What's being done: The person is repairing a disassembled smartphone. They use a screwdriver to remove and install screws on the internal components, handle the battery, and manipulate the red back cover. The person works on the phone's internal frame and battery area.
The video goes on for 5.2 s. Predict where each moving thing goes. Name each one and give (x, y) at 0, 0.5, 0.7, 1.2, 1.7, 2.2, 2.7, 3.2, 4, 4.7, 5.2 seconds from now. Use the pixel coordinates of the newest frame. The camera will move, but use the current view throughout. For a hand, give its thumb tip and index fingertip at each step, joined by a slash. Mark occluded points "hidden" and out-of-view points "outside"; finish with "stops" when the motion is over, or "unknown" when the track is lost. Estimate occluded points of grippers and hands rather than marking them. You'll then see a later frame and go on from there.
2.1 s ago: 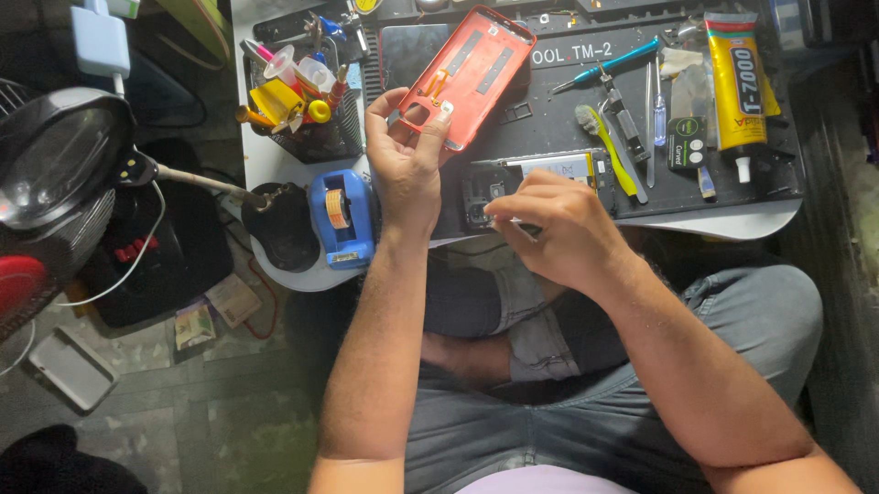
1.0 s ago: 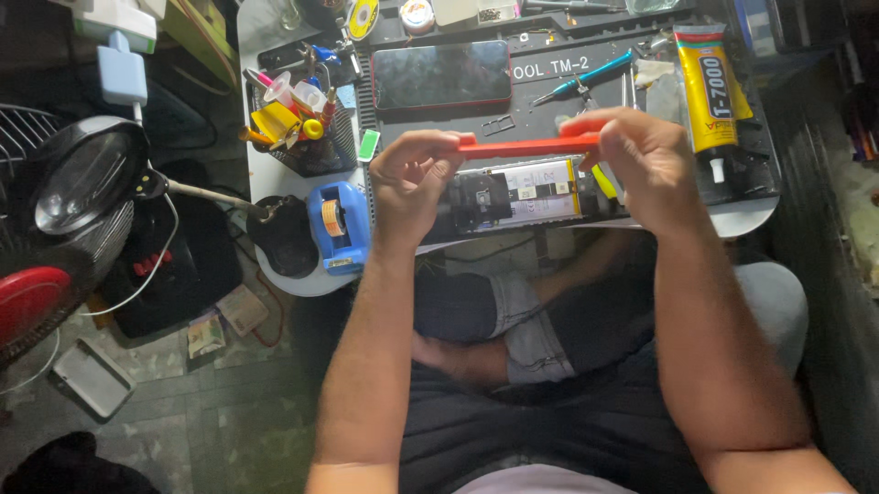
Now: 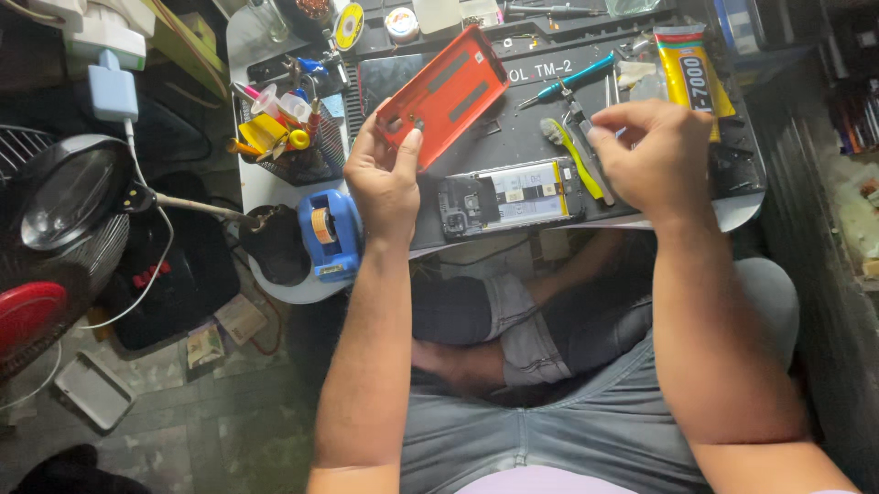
opened smartphone with exposed battery: (511, 198) (511, 198) (511, 198) (524, 193) (507, 185) (493, 178) (478, 180) (479, 182) (471, 189) stops
black and silver screwdriver: (581, 121) (592, 112) (597, 108) (608, 99) (612, 103) (616, 69) (572, 66) (571, 72) (545, 106) (536, 97) (544, 92)
left hand: (416, 128)/(389, 101) (422, 133)/(371, 96) (525, 188)/(505, 150) (536, 236)/(537, 169) (517, 219)/(512, 161) (524, 218)/(519, 136) (520, 206)/(517, 145) (520, 207)/(526, 148) (537, 169)/(520, 151) (535, 158)/(519, 145) (537, 156)/(521, 144)
right hand: (598, 129)/(594, 118) (611, 116)/(610, 99) (631, 104)/(629, 83) (579, 141)/(597, 127) (592, 135)/(607, 125) (575, 90)/(577, 67) (552, 92)/(564, 86) (550, 100)/(561, 91) (543, 125)/(558, 111) (548, 126)/(534, 108) (550, 124)/(541, 95)

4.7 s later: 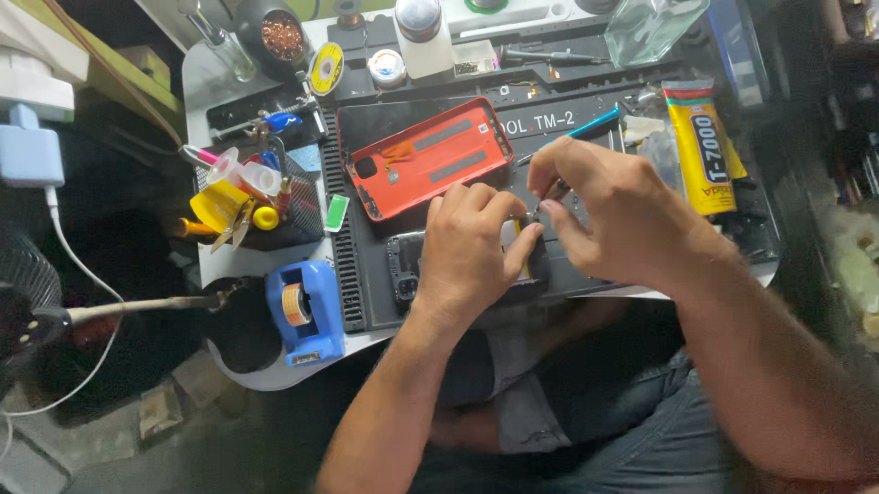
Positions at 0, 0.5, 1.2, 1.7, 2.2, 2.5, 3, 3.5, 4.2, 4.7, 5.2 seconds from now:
black and silver screwdriver: (554, 195) (558, 191) (580, 179) (559, 205) (562, 201) (557, 202) (566, 196) (566, 196) (562, 198) (566, 189) (570, 186)
left hand: (538, 230)/(521, 217) (541, 229)/(522, 216) (527, 217)/(521, 216) (495, 205)/(501, 176) (500, 210)/(508, 193) (511, 226)/(515, 213) (510, 225)/(510, 225) (510, 225)/(510, 225) (509, 226)/(509, 226) (506, 227)/(491, 215) (510, 228)/(506, 219)
right hand: (557, 204)/(542, 187) (559, 201)/(550, 173) (555, 183)/(582, 162) (549, 217)/(544, 200) (533, 216)/(562, 185) (545, 216)/(545, 183) (541, 205)/(563, 182) (537, 207)/(563, 192) (536, 206)/(558, 184) (528, 200)/(562, 176) (527, 204)/(563, 171)

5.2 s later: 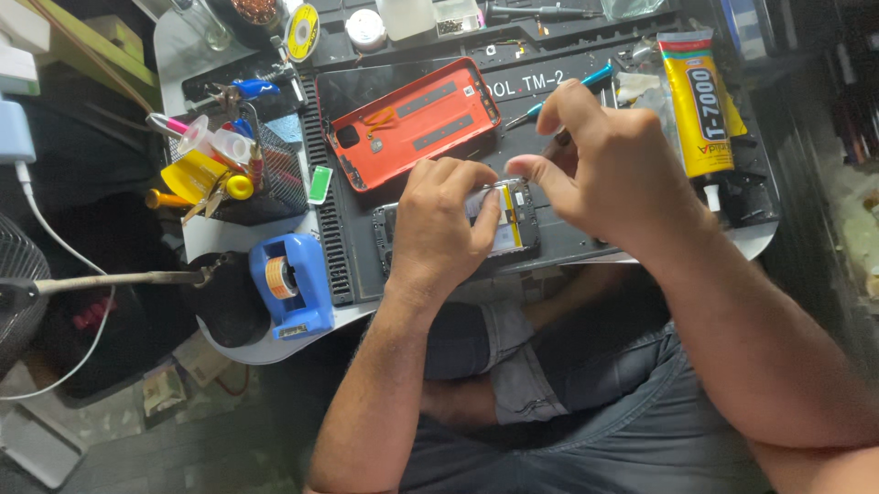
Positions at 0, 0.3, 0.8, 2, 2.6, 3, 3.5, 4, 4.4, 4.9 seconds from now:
black and silver screwdriver: (556, 147) (546, 158) (553, 155) (551, 158) (544, 162) (551, 155) (564, 165) (548, 186) (547, 185) (546, 178)
left hand: (496, 195)/(492, 185) (495, 192)/(500, 189) (506, 195)/(499, 191) (506, 195)/(499, 192) (505, 195)/(498, 192) (504, 196)/(500, 192) (483, 174)/(489, 166) (472, 172)/(476, 145) (480, 191)/(486, 172) (511, 203)/(505, 202)
right hand: (512, 168)/(548, 131) (528, 172)/(530, 135) (533, 168)/(543, 134) (536, 175)/(532, 144) (522, 189)/(534, 144) (527, 172)/(543, 135) (538, 179)/(554, 149) (542, 198)/(539, 180) (531, 204)/(547, 175) (538, 195)/(539, 178)

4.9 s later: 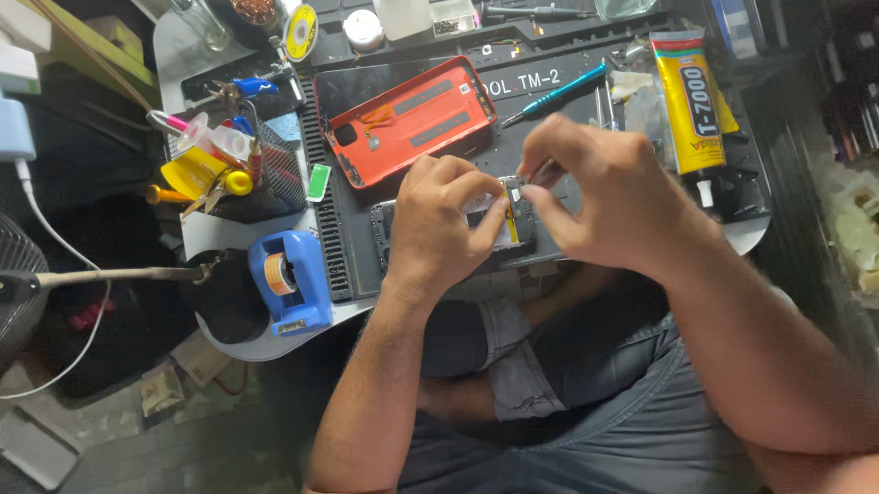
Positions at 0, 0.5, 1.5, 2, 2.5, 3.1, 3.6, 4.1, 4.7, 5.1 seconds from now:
black and silver screwdriver: (540, 172) (541, 170) (565, 161) (553, 178) (555, 169) (569, 160) (565, 164) (566, 164) (571, 160) (560, 177)
left hand: (506, 198)/(500, 196) (507, 197)/(501, 196) (479, 170)/(482, 164) (460, 164)/(468, 141) (499, 187)/(496, 179) (513, 201)/(514, 200) (522, 207)/(516, 201) (521, 211)/(519, 207) (521, 208)/(518, 197) (474, 170)/(480, 164)
right hand: (532, 189)/(532, 172) (538, 189)/(532, 165) (541, 179)/(555, 148) (560, 186)/(554, 170) (559, 186)/(542, 155) (531, 175)/(565, 136) (543, 174)/(562, 147) (546, 179)/(558, 153) (541, 168)/(567, 142) (526, 193)/(554, 166)

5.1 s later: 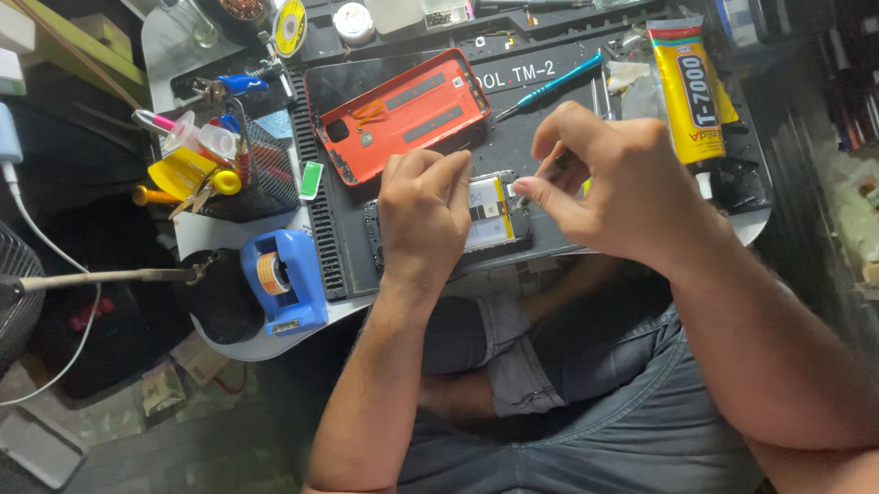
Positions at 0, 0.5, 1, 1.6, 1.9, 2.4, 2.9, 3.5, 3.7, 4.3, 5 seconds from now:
black and silver screwdriver: (552, 172) (543, 184) (533, 189) (542, 178) (543, 177) (554, 168) (566, 170) (562, 181) (557, 185) (564, 175) (573, 173)
left hand: (466, 165)/(472, 159) (460, 162)/(465, 139) (458, 169)/(467, 144) (498, 214)/(499, 213) (499, 215)/(502, 212) (514, 209)/(503, 210) (462, 164)/(464, 162) (460, 170)/(469, 152) (518, 210)/(513, 198) (516, 213)/(515, 214) (523, 207)/(513, 207)
right hand: (518, 188)/(546, 160) (510, 211)/(541, 169) (536, 203)/(522, 183) (509, 196)/(539, 155) (520, 194)/(533, 162) (522, 181)/(545, 150) (532, 187)/(562, 155) (534, 198)/(552, 168) (548, 195)/(539, 181) (524, 193)/(555, 154) (545, 183)/(569, 163)

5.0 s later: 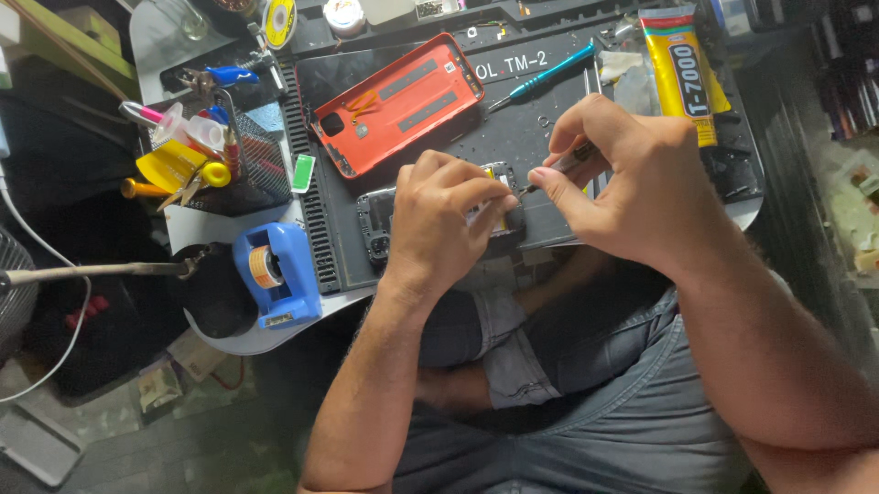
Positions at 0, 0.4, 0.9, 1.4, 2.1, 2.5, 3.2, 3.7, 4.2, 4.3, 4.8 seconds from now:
black and silver screwdriver: (564, 163) (559, 169) (566, 162) (557, 165) (560, 165) (564, 162) (546, 194) (545, 195) (544, 196) (538, 207) (547, 202)
left hand: (517, 198)/(506, 199) (513, 201)/(509, 197) (513, 200)/(511, 196) (508, 208)/(511, 196) (510, 197)/(508, 193) (516, 207)/(513, 195) (460, 157)/(466, 158) (457, 153)/(464, 137) (493, 207)/(493, 211) (502, 217)/(493, 226) (505, 216)/(496, 222)
right hand: (537, 173)/(561, 153) (539, 181)/(553, 166) (527, 178)/(559, 141) (528, 180)/(548, 142) (529, 175)/(555, 148) (529, 174)/(557, 146) (514, 213)/(540, 192) (520, 218)/(550, 219) (518, 216)/(544, 183) (522, 218)/(534, 205) (516, 213)/(544, 187)

